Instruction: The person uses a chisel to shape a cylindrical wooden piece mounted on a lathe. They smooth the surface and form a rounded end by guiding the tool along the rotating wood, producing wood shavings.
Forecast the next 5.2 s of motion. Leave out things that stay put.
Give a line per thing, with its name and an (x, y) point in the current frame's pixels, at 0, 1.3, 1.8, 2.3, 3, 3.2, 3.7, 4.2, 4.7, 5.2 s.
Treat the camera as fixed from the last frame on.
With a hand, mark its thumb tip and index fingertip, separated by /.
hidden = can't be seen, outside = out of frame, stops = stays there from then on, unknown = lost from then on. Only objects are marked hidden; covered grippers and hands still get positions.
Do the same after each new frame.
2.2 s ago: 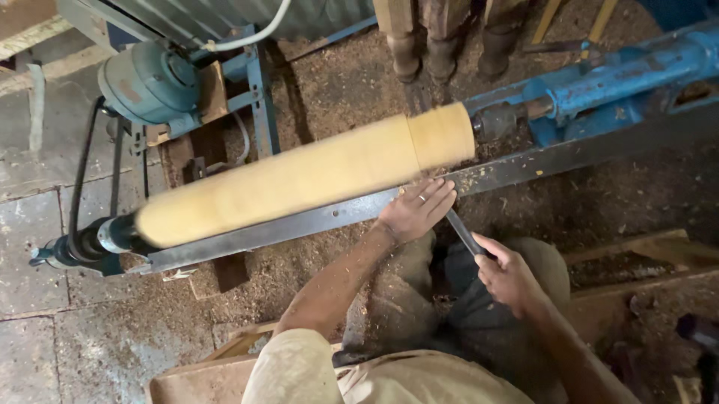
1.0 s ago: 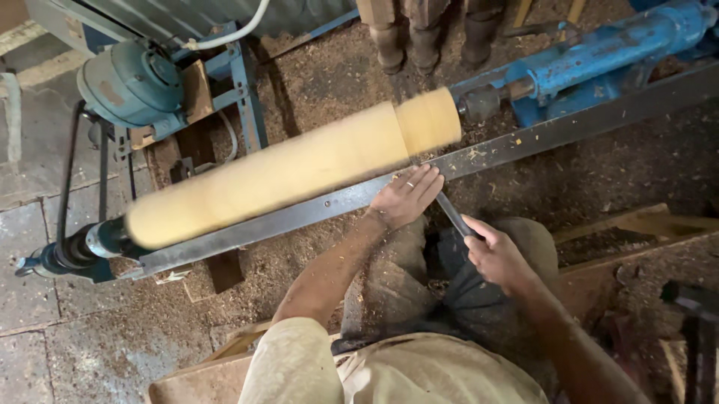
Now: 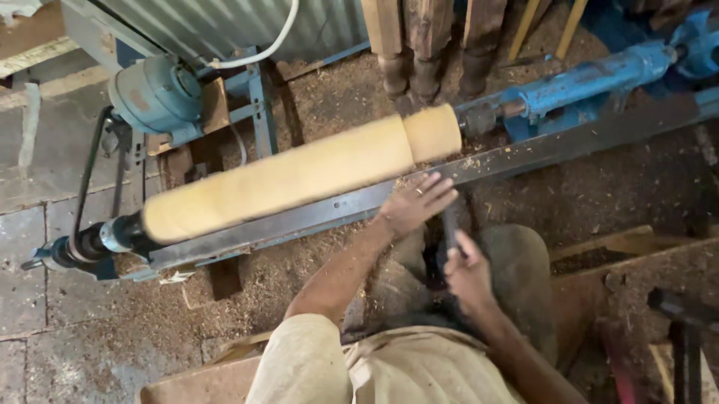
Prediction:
flat metal chisel: (451, 224) (467, 213) (473, 210) (463, 217) (472, 209) (470, 212) (458, 219) (463, 214) (457, 218) (457, 216)
left hand: (421, 210)/(457, 193) (453, 194)/(470, 179) (452, 193)/(464, 177) (452, 194)/(465, 177) (448, 195)/(458, 179) (449, 193)/(458, 178) (446, 197)/(460, 178) (442, 198)/(452, 180) stops
right hand: (451, 251)/(453, 233) (472, 242)/(475, 223) (485, 241)/(481, 217) (463, 245)/(466, 225) (486, 237)/(480, 215) (483, 238)/(480, 216) (456, 242)/(461, 222) (476, 244)/(472, 221) (463, 244)/(463, 223) (463, 245)/(464, 224)

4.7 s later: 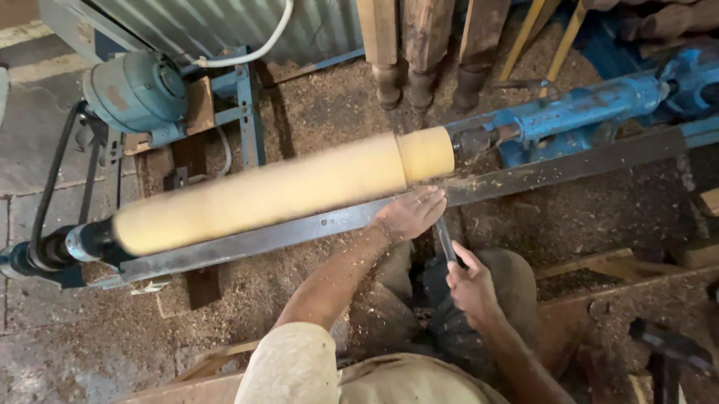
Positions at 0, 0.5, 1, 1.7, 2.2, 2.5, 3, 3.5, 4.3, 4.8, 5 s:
left hand: (428, 218)/(441, 200) (430, 216)/(441, 197) (430, 213)/(435, 194) (430, 213)/(437, 195) (429, 215)/(437, 196) (432, 213)/(437, 194) (435, 214)/(446, 193) (434, 215)/(445, 194) (434, 211)/(443, 191) (436, 209)/(453, 192) (438, 213)/(445, 194)
right hand: (449, 263)/(450, 242) (450, 265)/(451, 243) (465, 257)/(460, 234) (450, 262)/(449, 241) (449, 263)/(449, 240) (465, 258)/(459, 233) (454, 261)/(454, 240) (451, 262)/(453, 241) (450, 261)/(451, 240) (439, 260)/(446, 240) (454, 266)/(457, 244)

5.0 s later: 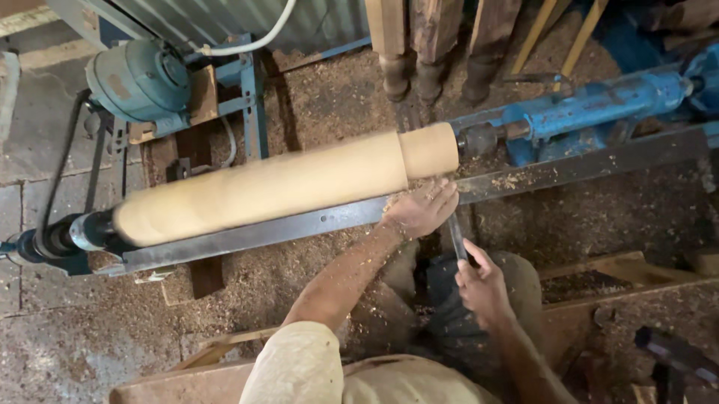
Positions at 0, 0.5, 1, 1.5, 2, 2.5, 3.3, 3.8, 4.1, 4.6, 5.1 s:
flat metal chisel: (456, 233) (463, 231) (454, 233) (460, 236) (465, 229) (458, 234) (525, 217) (469, 228) (480, 221) (465, 226) (457, 226)
left hand: (443, 212)/(451, 194) (446, 207)/(450, 191) (446, 210)/(461, 193) (446, 214)/(459, 197) (445, 209)/(458, 192) (446, 209)/(459, 193) (467, 349)/(477, 333) (441, 228)/(460, 205) (450, 210)/(468, 189) (452, 203)/(463, 185) (454, 204)/(463, 185)
right hand: (459, 266)/(462, 244) (481, 254)/(476, 230) (450, 264)/(456, 243) (463, 267)/(465, 244) (476, 256)/(474, 234) (457, 262)/(460, 242) (502, 255)/(510, 235) (481, 264)/(480, 242) (493, 249)/(487, 227) (474, 257)/(472, 237) (463, 256)/(462, 235)

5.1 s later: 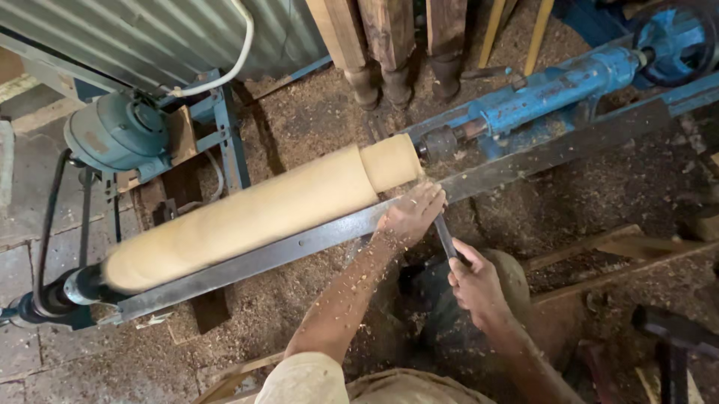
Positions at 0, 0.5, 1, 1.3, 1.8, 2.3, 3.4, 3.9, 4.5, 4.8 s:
flat metal chisel: (443, 232) (442, 232) (441, 231) (441, 231) (441, 231) (441, 231) (458, 223) (446, 229) (406, 274) (436, 236)
left hand: (436, 211)/(441, 191) (439, 211)/(441, 192) (443, 209)/(442, 189) (444, 210)/(443, 188) (448, 209)/(446, 188) (447, 209)/(445, 186) (432, 211)/(440, 191) (438, 210)/(442, 192) (430, 283)/(432, 271) (438, 247)/(435, 253)
right hand: (452, 262)/(450, 240) (447, 262)/(448, 241) (444, 259)/(446, 239) (444, 258)/(446, 238) (441, 254)/(443, 236) (440, 255)/(443, 236) (482, 253)/(473, 230) (453, 262)/(453, 241) (444, 290)/(441, 277) (443, 282)/(453, 259)

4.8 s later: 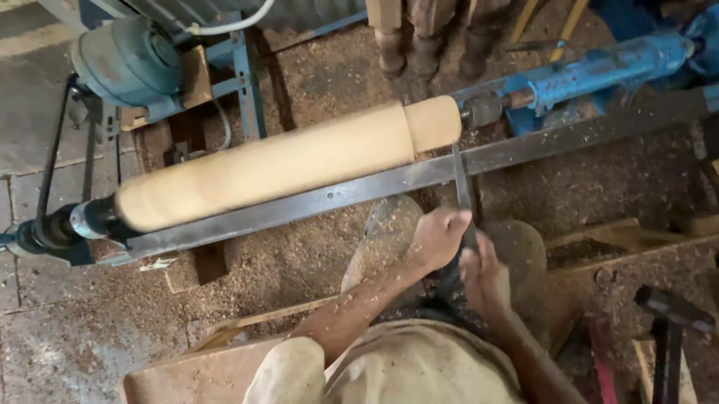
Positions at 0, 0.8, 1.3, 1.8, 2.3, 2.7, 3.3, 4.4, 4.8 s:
flat metal chisel: (464, 205) (449, 213) (452, 216) (450, 218) (448, 217) (448, 216) (452, 217) (456, 216) (448, 219)
left hand: (467, 216)/(460, 222) (434, 199)/(449, 182) (429, 200)/(448, 181) (433, 201)/(447, 183) (434, 192)/(448, 176) (429, 197)/(447, 180) (428, 204)/(448, 181) (433, 195)/(448, 178) (431, 196)/(445, 179)
right hand: (467, 251)/(477, 230) (456, 247)/(454, 225) (460, 246)/(459, 223) (458, 249)/(455, 226) (455, 246)/(455, 225) (452, 247)/(454, 226) (457, 249)/(459, 226) (462, 244)/(460, 220) (452, 245)/(452, 222)

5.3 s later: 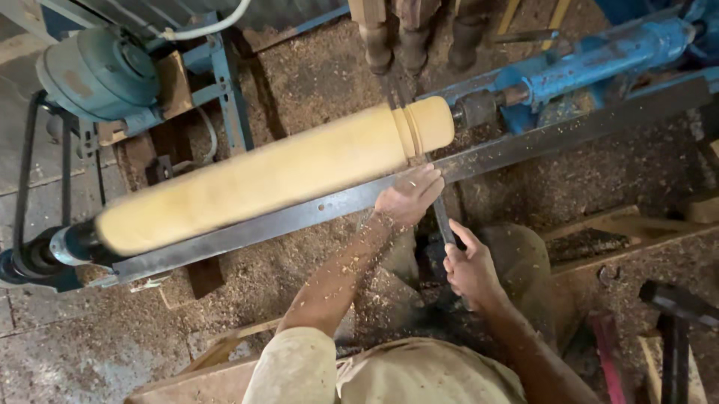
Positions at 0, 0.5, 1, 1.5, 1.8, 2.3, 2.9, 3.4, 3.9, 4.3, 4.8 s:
flat metal chisel: (443, 220) (453, 214) (455, 211) (443, 215) (438, 220) (440, 214) (437, 221) (442, 218) (442, 219) (449, 214) (447, 220)
right hand: (448, 248)/(449, 224) (459, 237)/(456, 213) (468, 235)/(464, 210) (448, 240)/(446, 217) (439, 247)/(443, 223) (443, 241)/(444, 218) (436, 250)/(442, 228) (444, 246)/(445, 222) (444, 249)/(447, 224) (459, 244)/(456, 219) (454, 242)/(452, 218)

